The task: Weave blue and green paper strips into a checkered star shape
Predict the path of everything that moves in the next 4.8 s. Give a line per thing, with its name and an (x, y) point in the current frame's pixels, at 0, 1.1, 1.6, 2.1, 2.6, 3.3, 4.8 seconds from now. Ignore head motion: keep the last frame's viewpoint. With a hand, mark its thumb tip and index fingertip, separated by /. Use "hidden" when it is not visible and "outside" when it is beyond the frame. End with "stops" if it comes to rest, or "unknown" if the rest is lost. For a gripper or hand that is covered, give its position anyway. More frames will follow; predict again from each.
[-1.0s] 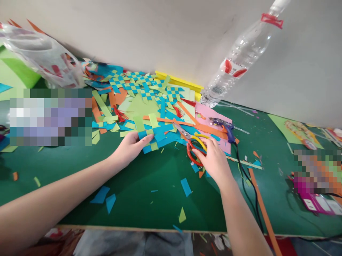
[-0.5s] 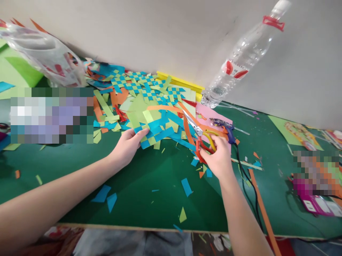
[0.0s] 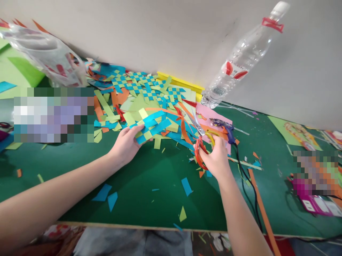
small blue and green woven paper piece: (148, 127) (151, 130) (155, 136) (155, 137) (152, 135) (149, 129) (153, 141)
scissors with red and yellow handles: (201, 137) (191, 143) (190, 144) (190, 144) (194, 142) (198, 138) (185, 146)
left hand: (145, 125)/(147, 126) (150, 129)/(152, 126) (158, 138)/(160, 133) (158, 139)/(161, 133) (156, 136)/(159, 131) (151, 131)/(153, 132) (157, 137)/(158, 134)
right hand: (197, 146)/(208, 136) (193, 151)/(199, 136) (191, 152)/(197, 136) (193, 151)/(195, 138) (195, 149)/(199, 138) (195, 147)/(208, 134) (185, 156)/(191, 140)

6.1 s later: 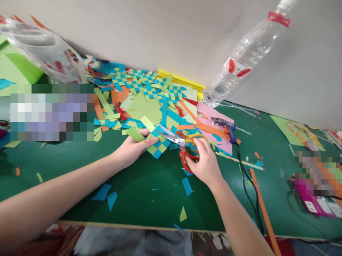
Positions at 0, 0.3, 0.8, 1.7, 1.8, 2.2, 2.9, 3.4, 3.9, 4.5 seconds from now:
scissors with red and yellow handles: (185, 144) (185, 145) (185, 145) (184, 146) (184, 146) (185, 145) (185, 146) (185, 145) (186, 145) (192, 142)
left hand: (158, 138)/(160, 137) (159, 139)/(161, 137) (159, 138)/(161, 137) (161, 141)/(158, 144) (161, 141)/(158, 144) (161, 142)/(157, 145) (162, 142)/(162, 143) (161, 141)/(160, 144) (161, 141)/(161, 143) (161, 141)/(158, 144)
right hand: (187, 154)/(190, 139) (186, 155)/(191, 140) (186, 156)/(191, 141) (183, 157)/(190, 141) (184, 157)/(190, 140) (187, 154)/(191, 140) (186, 156)/(191, 141) (187, 154)/(191, 140) (188, 154)/(191, 140) (191, 150)/(197, 138)

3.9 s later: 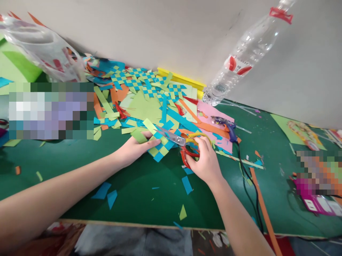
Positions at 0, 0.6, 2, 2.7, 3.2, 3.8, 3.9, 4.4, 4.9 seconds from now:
scissors with red and yellow handles: (185, 144) (192, 140) (187, 143) (187, 143) (201, 135) (199, 137) (198, 138) (196, 136) (193, 141)
left hand: (160, 140)/(161, 142) (160, 140)/(158, 143) (158, 137)/(157, 137) (158, 136)/(158, 137) (159, 138)/(159, 139) (155, 141)/(156, 140) (155, 140)/(157, 142) (159, 141)/(156, 135) (163, 145)/(159, 140)
right hand: (188, 153)/(191, 139) (191, 149)/(197, 137) (190, 151)/(194, 138) (191, 151)/(193, 138) (200, 144)/(208, 135) (198, 146)/(205, 135) (197, 146)/(204, 136) (198, 144)/(205, 135) (194, 147)/(199, 133)

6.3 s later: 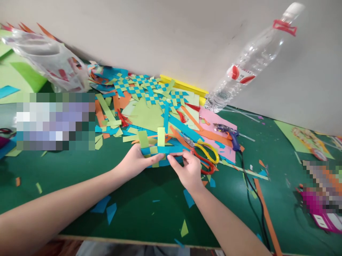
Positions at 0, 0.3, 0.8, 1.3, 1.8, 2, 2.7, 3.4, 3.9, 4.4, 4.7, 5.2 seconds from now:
small blue and green woven paper piece: (157, 151) (156, 151) (155, 151) (156, 153) (157, 156) (157, 156) (158, 160) stops
left hand: (163, 156)/(165, 146) (162, 154)/(162, 150) (162, 154)/(162, 151) (163, 159)/(163, 151) (163, 162)/(164, 152) (162, 164)/(162, 156) (162, 167)/(160, 166) (162, 168)/(160, 164) (163, 168)/(159, 167) stops
right hand: (169, 157)/(169, 156) (168, 158)/(167, 156) (169, 160)/(166, 158) (170, 156)/(170, 159) (169, 158)/(168, 158) (167, 162)/(166, 158) (164, 171)/(165, 164) stops

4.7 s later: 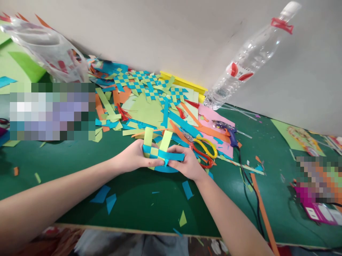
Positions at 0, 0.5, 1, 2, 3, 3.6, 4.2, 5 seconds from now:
left hand: (163, 163)/(159, 160) (162, 161)/(159, 159) (162, 161)/(159, 158) (163, 161)/(160, 160) (163, 153)/(163, 153) (163, 155)/(163, 156) (163, 154)/(163, 151) (163, 155)/(163, 152)
right hand: (166, 163)/(165, 157) (165, 163)/(165, 156) (165, 163)/(165, 156) (165, 164)/(165, 157) (165, 157)/(166, 154) (166, 155)/(165, 151) (171, 151)/(170, 152) (171, 151)/(170, 152)

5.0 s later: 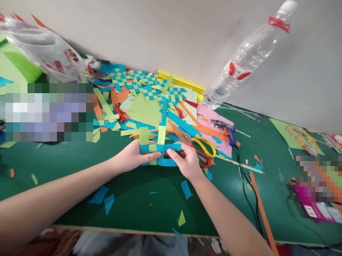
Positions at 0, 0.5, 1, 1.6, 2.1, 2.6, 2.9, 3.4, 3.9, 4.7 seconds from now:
small blue and green woven paper piece: (156, 149) (157, 151) (157, 151) (157, 151) (157, 151) (157, 151) (157, 150) (156, 148) (156, 147) (153, 139)
left hand: (161, 154)/(161, 151) (162, 157)/(161, 156) (162, 158)/(162, 155) (162, 158)/(163, 154) (162, 157)/(161, 156) (161, 157)/(162, 155) (161, 157)/(162, 155) (161, 154)/(163, 151) (162, 153)/(162, 151) (161, 145)/(161, 139)
right hand: (169, 151)/(168, 152) (166, 153)/(167, 152) (166, 153)/(166, 154) (166, 152)/(167, 153) (166, 153)/(167, 155) (166, 153)/(166, 156) (166, 153)/(166, 156) (169, 150)/(167, 147) (172, 147)/(171, 146) (199, 147)/(196, 142)

